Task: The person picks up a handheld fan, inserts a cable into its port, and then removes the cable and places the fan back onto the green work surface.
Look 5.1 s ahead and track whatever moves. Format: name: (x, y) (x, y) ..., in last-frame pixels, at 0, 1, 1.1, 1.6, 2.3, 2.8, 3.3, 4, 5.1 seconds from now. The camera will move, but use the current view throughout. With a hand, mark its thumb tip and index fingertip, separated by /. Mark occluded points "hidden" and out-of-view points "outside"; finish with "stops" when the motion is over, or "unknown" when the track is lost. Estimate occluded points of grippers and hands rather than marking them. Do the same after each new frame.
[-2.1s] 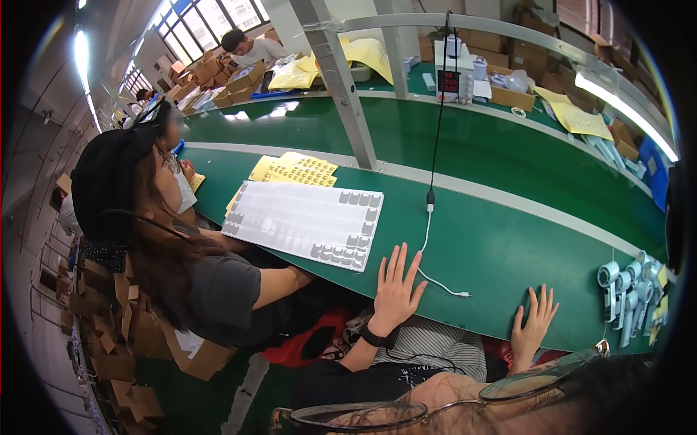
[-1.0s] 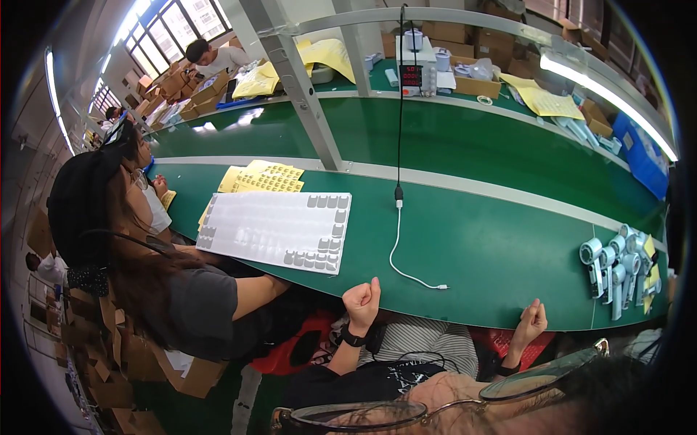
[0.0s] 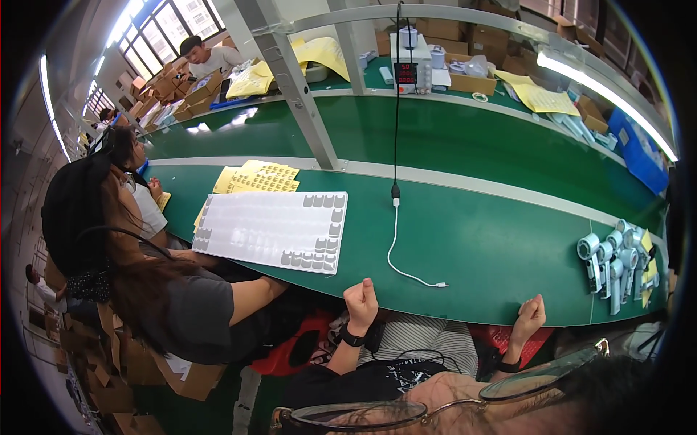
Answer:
left hand: (367, 277)/(364, 298) (375, 275)/(361, 298) (378, 274)/(363, 297) (381, 272)/(368, 293) (381, 271)/(369, 292) (377, 271)/(372, 290) (378, 271)/(372, 290) (379, 276)/(370, 293) (373, 273)/(369, 293)
right hand: (538, 296)/(528, 312) (530, 294)/(523, 314) (524, 291)/(524, 311) (518, 285)/(526, 308) (525, 286)/(522, 308) (528, 287)/(522, 307) unknown

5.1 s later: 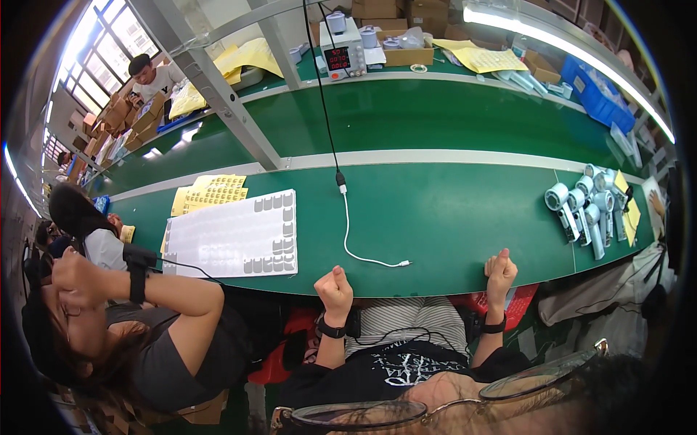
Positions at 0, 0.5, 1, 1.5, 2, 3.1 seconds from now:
left hand: (334, 265)/(336, 285) (337, 265)/(339, 286) (336, 264)/(340, 285) (337, 265)/(341, 284) (338, 261)/(344, 266) (339, 280)/(339, 286)

